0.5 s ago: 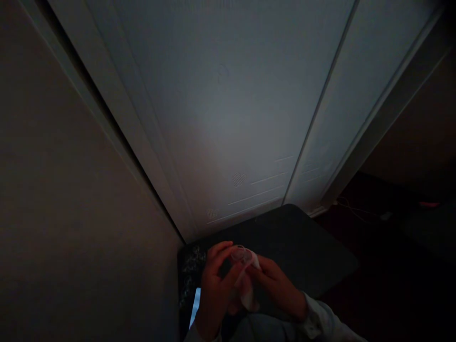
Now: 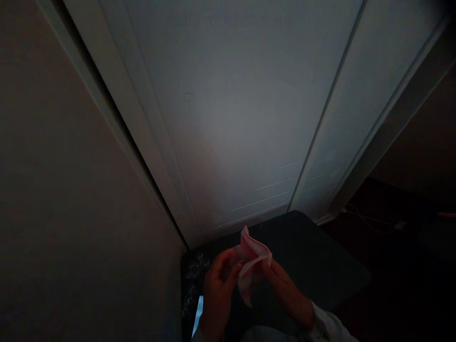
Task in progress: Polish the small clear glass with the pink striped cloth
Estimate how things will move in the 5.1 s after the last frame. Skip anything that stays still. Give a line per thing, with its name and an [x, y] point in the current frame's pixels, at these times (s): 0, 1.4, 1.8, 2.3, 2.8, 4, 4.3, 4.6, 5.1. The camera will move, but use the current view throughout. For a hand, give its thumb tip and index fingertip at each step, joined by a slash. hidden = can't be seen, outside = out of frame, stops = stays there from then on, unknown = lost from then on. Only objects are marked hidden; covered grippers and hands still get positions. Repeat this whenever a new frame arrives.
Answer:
small clear glass: [241, 258] [254, 269] [247, 269] [245, 275] [242, 274] [247, 276] [250, 274] [252, 273] [256, 276]
pink striped cloth: hidden [262, 269] [262, 276] [262, 283] [259, 285] [261, 287] [263, 288] [263, 286] [267, 277]
left hand: [240, 263]/[236, 250] [247, 267]/[247, 272] [243, 276]/[242, 276] [238, 285]/[240, 269] [235, 282]/[236, 269] [243, 280]/[242, 269] [251, 284]/[247, 275] [251, 279]/[247, 274] [257, 283]/[252, 276]

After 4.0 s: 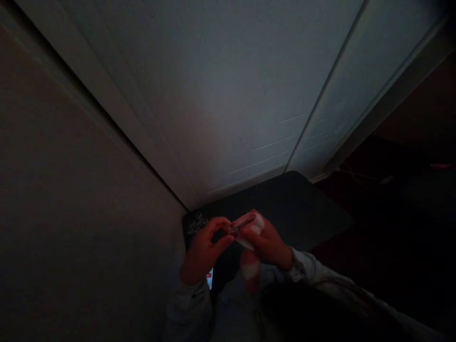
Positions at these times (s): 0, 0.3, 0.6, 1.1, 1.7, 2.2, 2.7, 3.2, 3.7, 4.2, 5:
small clear glass: [237, 231] [239, 229] [241, 228] [245, 230] [240, 227] [234, 226] [240, 237] [245, 241] [244, 239] [241, 234] [243, 233]
pink striped cloth: [249, 239] [252, 240] [252, 238] [256, 230] [252, 237] [246, 229] [250, 241] [251, 250] [256, 248] [251, 235] [252, 243]
left hand: [232, 235]/[232, 226] [240, 237]/[237, 230] [241, 233]/[237, 230] [246, 236]/[241, 231] [231, 229]/[233, 225] [224, 226]/[226, 223] [231, 236]/[233, 231] [235, 242]/[238, 236] [234, 239]/[237, 232] [230, 233]/[236, 228] [231, 228]/[237, 217]
right hand: [239, 230]/[237, 228] [247, 217]/[243, 229] [254, 209]/[243, 223] [254, 211]/[243, 218] [254, 223]/[245, 222] [261, 229]/[253, 228] [250, 241]/[240, 236] [250, 243]/[249, 242] [248, 239]/[253, 248] [251, 236]/[250, 225] [251, 234]/[238, 226]

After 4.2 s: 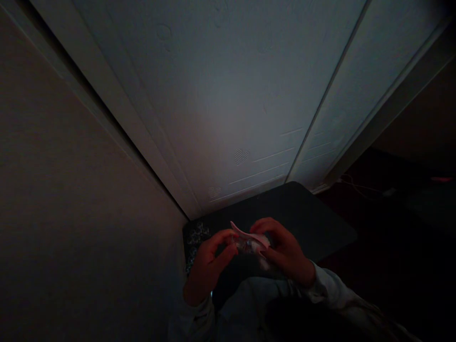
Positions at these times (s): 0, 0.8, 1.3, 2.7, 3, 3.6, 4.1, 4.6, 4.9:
small clear glass: [247, 245] [248, 243] [247, 248] [246, 248] [243, 247] [246, 241] [247, 239] [247, 237] [248, 236]
pink striped cloth: [256, 246] [257, 255] [256, 251] [253, 248] [249, 247] [255, 260] [252, 266] [256, 264] [261, 262]
left hand: [235, 243]/[241, 238] [236, 239]/[241, 227] [236, 239]/[239, 232] [233, 233]/[236, 232] [234, 235]/[234, 230] [233, 234]/[233, 229] [234, 237]/[237, 223] stops
right hand: [257, 247]/[255, 236] [257, 245]/[243, 236] [256, 252]/[240, 240] [253, 251]/[236, 236] [253, 246]/[237, 234] [250, 245]/[248, 244] [252, 247]/[238, 232] [248, 245]/[243, 238] [250, 241]/[247, 239]

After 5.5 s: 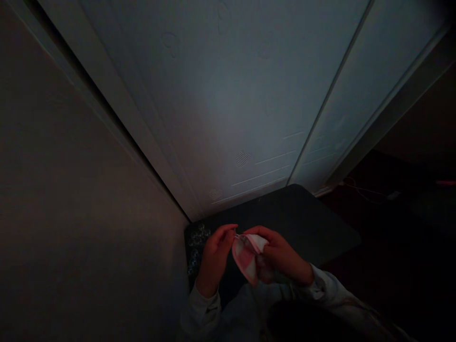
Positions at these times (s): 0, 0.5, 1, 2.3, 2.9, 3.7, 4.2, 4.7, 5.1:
pink striped cloth: [253, 257] [258, 255] [258, 265] [262, 259] [256, 261] [266, 266] [264, 263] [265, 264] [265, 258]
left hand: [233, 230]/[238, 226] [235, 233]/[238, 226] [238, 240]/[244, 231] [233, 229]/[238, 230] [239, 241]/[244, 230] [241, 246]/[246, 236] [239, 245]/[244, 237] [244, 246]/[246, 239] [244, 248]/[245, 240]
right hand: [261, 253]/[245, 239] [262, 249]/[252, 239] [256, 251]/[244, 234] [262, 252]/[252, 238] [259, 252]/[248, 231] [255, 250]/[252, 247] [256, 245]/[248, 238] [260, 245]/[254, 239] [259, 242]/[254, 237]

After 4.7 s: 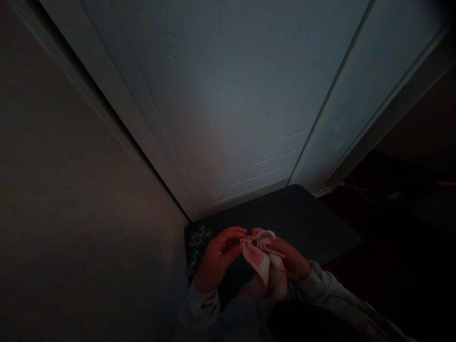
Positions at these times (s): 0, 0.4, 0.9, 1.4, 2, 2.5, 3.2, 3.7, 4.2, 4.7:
small clear glass: [250, 240] [251, 241] [244, 232] [252, 235] [248, 242] [242, 243] [241, 240] [235, 234] [236, 238] [245, 249]
pink striped cloth: [264, 264] [264, 258] [260, 242] [261, 239] [257, 249] [252, 255] [252, 244] [244, 235] [248, 252] [262, 267]
left hand: [244, 246]/[246, 239] [244, 248]/[245, 240] [242, 244]/[236, 242] [253, 247]/[256, 246] [239, 237]/[244, 238] [247, 243]/[248, 233] [247, 242]/[245, 236] [241, 234]/[238, 227] [241, 238]/[241, 232] [248, 249]/[248, 244]
right hand: [260, 245]/[254, 239] [259, 242]/[254, 237] [267, 224]/[253, 232] [261, 225]/[248, 228] [252, 242]/[249, 249] [242, 254]/[238, 253] [245, 250]/[242, 247] [246, 241]/[240, 237] [242, 248]/[242, 239] [255, 261]/[243, 255]

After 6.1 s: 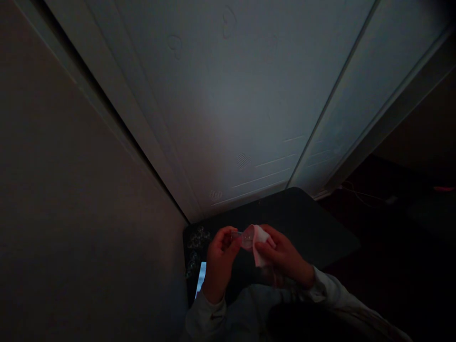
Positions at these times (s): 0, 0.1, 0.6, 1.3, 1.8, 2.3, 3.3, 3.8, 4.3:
small clear glass: [245, 238] [245, 238] [252, 256] [254, 256] [255, 263] [241, 242] [245, 242] [244, 236] [244, 243]
pink striped cloth: [263, 249] [262, 250] [271, 269] [274, 272] [276, 278] [256, 253] [266, 255] [261, 250] [261, 255]
left hand: [240, 238]/[237, 231] [240, 237]/[237, 232] [245, 240]/[244, 243] [242, 237]/[243, 243] [244, 244]/[240, 249] [237, 240]/[231, 238] [222, 229]/[227, 223] [250, 241]/[249, 233] [243, 248]/[246, 231]
right hand: [254, 244]/[250, 238] [252, 247]/[250, 238] [259, 262]/[257, 256] [259, 263]/[258, 260] [262, 268]/[261, 263] [252, 249]/[244, 241] [259, 231]/[247, 239] [265, 230]/[250, 224] [254, 245]/[249, 236]

